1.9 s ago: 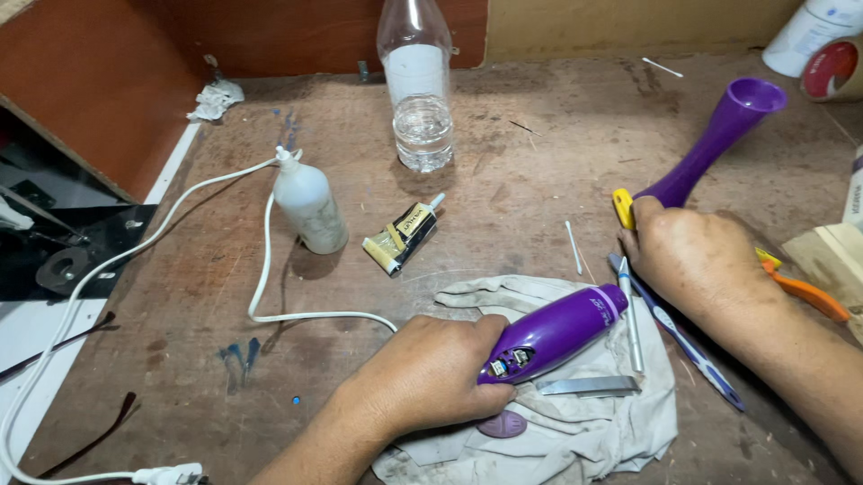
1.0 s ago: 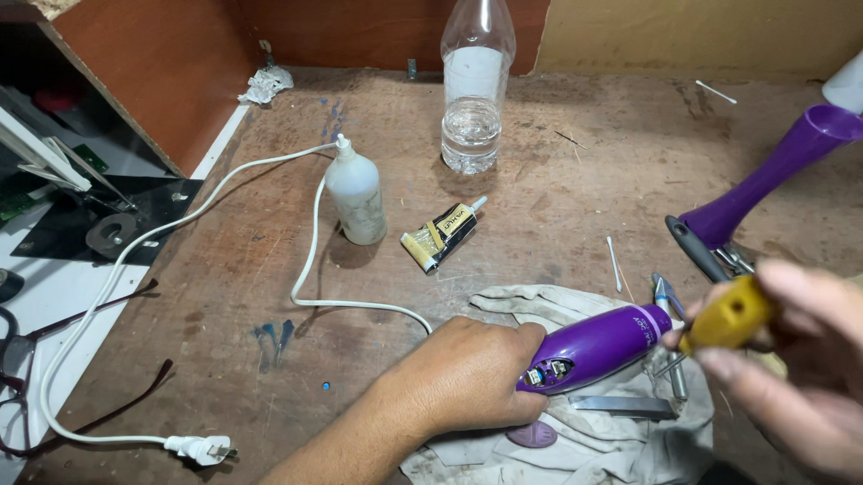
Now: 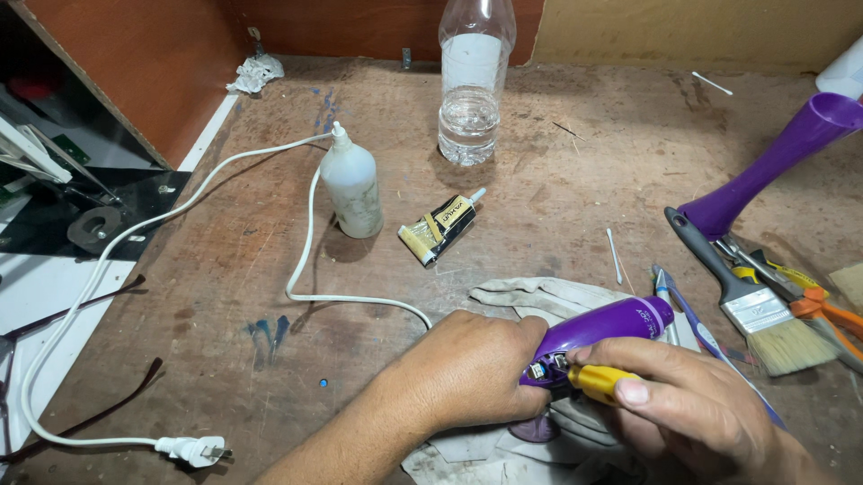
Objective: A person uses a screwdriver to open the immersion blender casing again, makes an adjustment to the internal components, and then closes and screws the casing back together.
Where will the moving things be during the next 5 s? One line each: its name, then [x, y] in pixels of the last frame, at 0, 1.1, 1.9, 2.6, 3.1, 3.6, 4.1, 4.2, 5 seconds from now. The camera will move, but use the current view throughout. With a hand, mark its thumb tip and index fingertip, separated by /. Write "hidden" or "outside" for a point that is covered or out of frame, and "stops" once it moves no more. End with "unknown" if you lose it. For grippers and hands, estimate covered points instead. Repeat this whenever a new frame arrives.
purple immersion blender body: [577, 339] [565, 342] [555, 345] [554, 343] [557, 339] [565, 339] [562, 344] [551, 352] [550, 355]
yellow-handled screwdriver: [593, 380] [583, 373] [573, 355] [571, 351] [566, 358] [574, 363] [588, 353] [582, 363] [576, 358]
left hand: [538, 392]/[525, 351] [537, 394]/[524, 350] [541, 397]/[527, 350] [541, 396]/[525, 354] [539, 394]/[526, 352] [576, 397]/[550, 354] [558, 398]/[549, 354] [551, 399]/[552, 346] [549, 399]/[554, 342]
right hand: [615, 412]/[630, 381] [622, 400]/[573, 356] [598, 365]/[566, 315] [585, 353]/[613, 349] [612, 386]/[580, 363] [574, 386]/[636, 368] [631, 360]/[651, 374] [622, 382]/[601, 364] [638, 362]/[589, 342]

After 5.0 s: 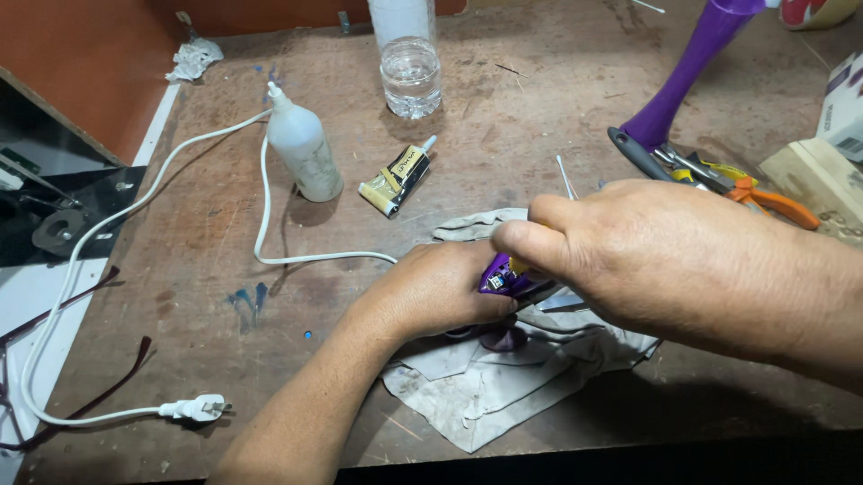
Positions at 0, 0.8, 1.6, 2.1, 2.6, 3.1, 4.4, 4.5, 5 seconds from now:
purple immersion blender body: [503, 273] [500, 274] [507, 268] [502, 270] [512, 262] [512, 257] [513, 259] [506, 266] [502, 272]
left hand: [504, 309]/[507, 263] [506, 306]/[507, 269] [504, 307]/[507, 271] [505, 304]/[502, 276] [508, 306]/[493, 280] [509, 304]/[496, 276] [511, 304]/[494, 281] [508, 308]/[503, 277] [505, 308]/[508, 266]
right hand: [571, 257]/[526, 247] [568, 287]/[547, 272] [581, 258]/[510, 242] [580, 271]/[563, 258] [519, 286]/[579, 254] [518, 278]/[587, 250] [523, 279]/[592, 253] [538, 276]/[559, 256] [546, 274]/[548, 268]

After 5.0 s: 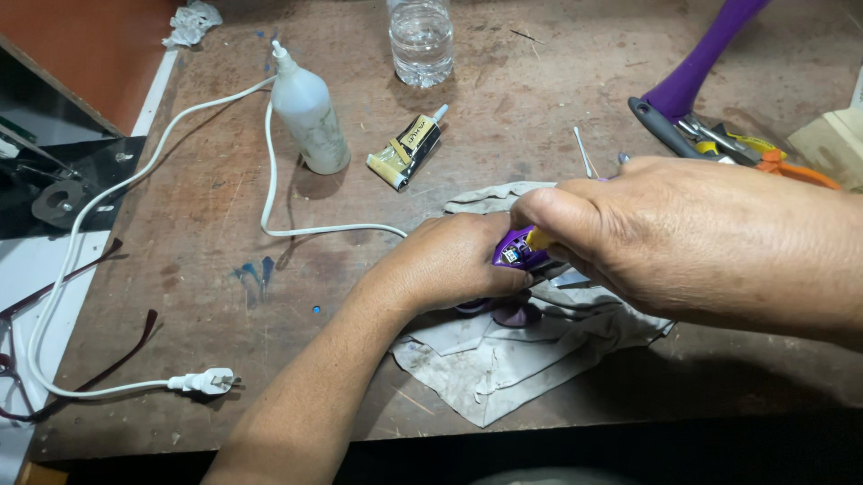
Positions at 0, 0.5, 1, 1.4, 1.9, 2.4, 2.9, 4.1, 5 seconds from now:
purple immersion blender body: [518, 247] [518, 244] [525, 240] [530, 234] [550, 232] [549, 230] [549, 227] [513, 248] [510, 249]
yellow-handled screwdriver: [537, 238] [537, 239] [543, 240] [548, 232] [555, 113] [542, 155] stops
oval lilac button cover: [515, 315] [515, 315] [515, 315] [515, 315] [515, 315] [515, 315] [514, 320] [517, 253] [515, 256]
left hand: [521, 283]/[523, 241] [520, 284]/[519, 248] [530, 284]/[516, 253] [526, 286]/[508, 257] [518, 287]/[508, 255] [510, 288]/[514, 248] [507, 290]/[514, 241] [503, 303]/[510, 245] [504, 299]/[506, 252]
right hand: [567, 248]/[570, 241] [574, 239]/[581, 232] [586, 240]/[594, 227] [551, 247]/[601, 220] [580, 130]/[555, 110] [564, 323]/[578, 306] [518, 331]/[524, 306] [540, 260]/[507, 237] [532, 266]/[511, 243]

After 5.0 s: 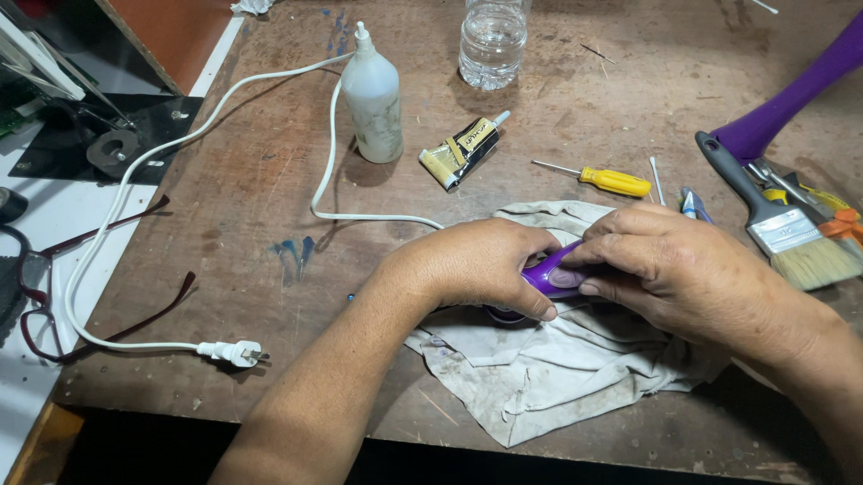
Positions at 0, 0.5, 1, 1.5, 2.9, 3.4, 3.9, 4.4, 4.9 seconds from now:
purple immersion blender body: [560, 269] [583, 268] [587, 267] [600, 265] [591, 272] [585, 272] [597, 288] [600, 288] [590, 293]
oval lilac button cover: [566, 278] [577, 271] [588, 266] [585, 275] [581, 295] [583, 287] [596, 308] [594, 314] [593, 314]
left hand: [548, 319]/[552, 271] [559, 315]/[569, 257] [572, 279]/[552, 267] [578, 292]/[577, 269] [592, 295]/[572, 274] [576, 287]/[571, 269] [585, 317]/[580, 272] [588, 327]/[588, 279] [589, 326]/[588, 278]
right hand: [584, 290]/[563, 263] [592, 302]/[565, 237] [595, 278]/[582, 254] [598, 268]/[578, 226] [582, 291]/[592, 265] [581, 298]/[570, 257] [606, 326]/[585, 257] [601, 324]/[587, 269] [606, 320]/[587, 273]

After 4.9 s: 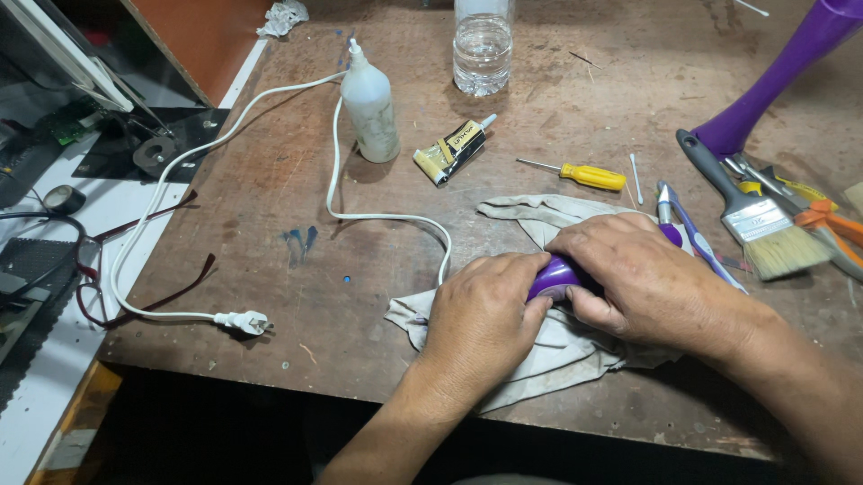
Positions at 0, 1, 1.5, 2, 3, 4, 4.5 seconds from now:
purple immersion blender body: [557, 276] [555, 272] [568, 255] [571, 249] stops
oval lilac button cover: [554, 292] [553, 291] [550, 266] stops
stained white cloth: [569, 344] [569, 344] [569, 344] [569, 344] [573, 328] [559, 325] [572, 326]
small white squeeze bottle: [368, 106] [368, 106] [368, 106] [368, 106] [368, 106] [354, 87] [325, 83]
left hand: [549, 303]/[548, 259] [544, 297]/[531, 279] [534, 279]/[532, 239] [433, 354]/[489, 301] [493, 424]/[524, 388] [396, 109]/[305, 70] [359, 89]/[297, 66]
right hand: [567, 298]/[551, 257] [567, 296]/[553, 261] [584, 291]/[568, 229] [643, 257]/[636, 199] [660, 364]/[634, 335] [494, 408]/[495, 400] [466, 358]/[469, 344]

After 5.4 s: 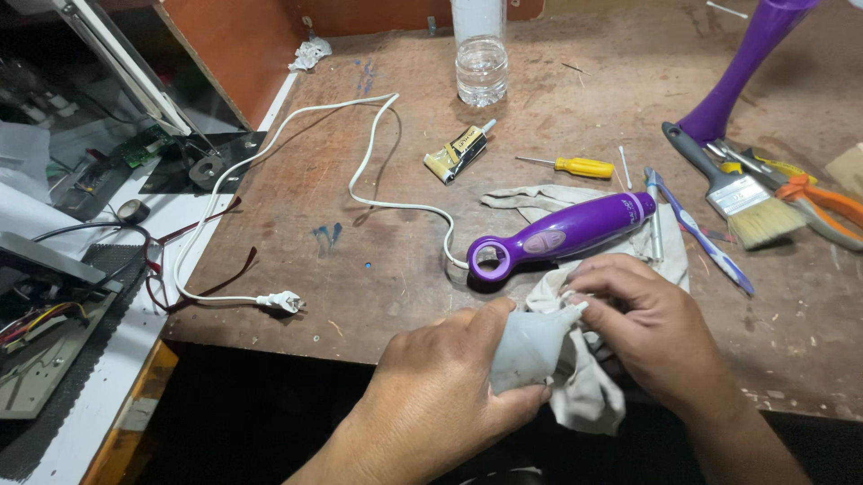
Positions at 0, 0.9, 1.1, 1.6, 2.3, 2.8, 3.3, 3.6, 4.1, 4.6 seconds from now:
purple immersion blender body: [566, 233] [566, 233] [566, 233] [566, 233] [566, 233] [566, 233] [555, 236] [534, 240] [556, 230] [557, 229]
stained white cloth: [583, 337] [606, 337] [606, 338] [607, 338] [605, 326] [613, 311] [600, 293] [574, 303] [569, 304] [565, 300]
small white squeeze bottle: [526, 348] [558, 306] [562, 311] [560, 306] [424, 176] [411, 186] stops
left hand: [544, 397]/[509, 322] [534, 323]/[526, 329] [539, 332]/[525, 334] [531, 319]/[519, 318] [452, 197]/[418, 149] [444, 207]/[360, 155] [524, 268]/[505, 241] [524, 263]/[503, 247] [519, 260]/[503, 246] [525, 268]/[505, 244]
right hand: [574, 302]/[569, 299] [602, 288]/[571, 276] [601, 290]/[573, 275] [603, 290]/[580, 278] [616, 289]/[612, 280] [621, 248]/[616, 232] [576, 230]/[577, 223] [537, 247]/[533, 234] [545, 241]/[560, 237] [551, 247]/[551, 230]

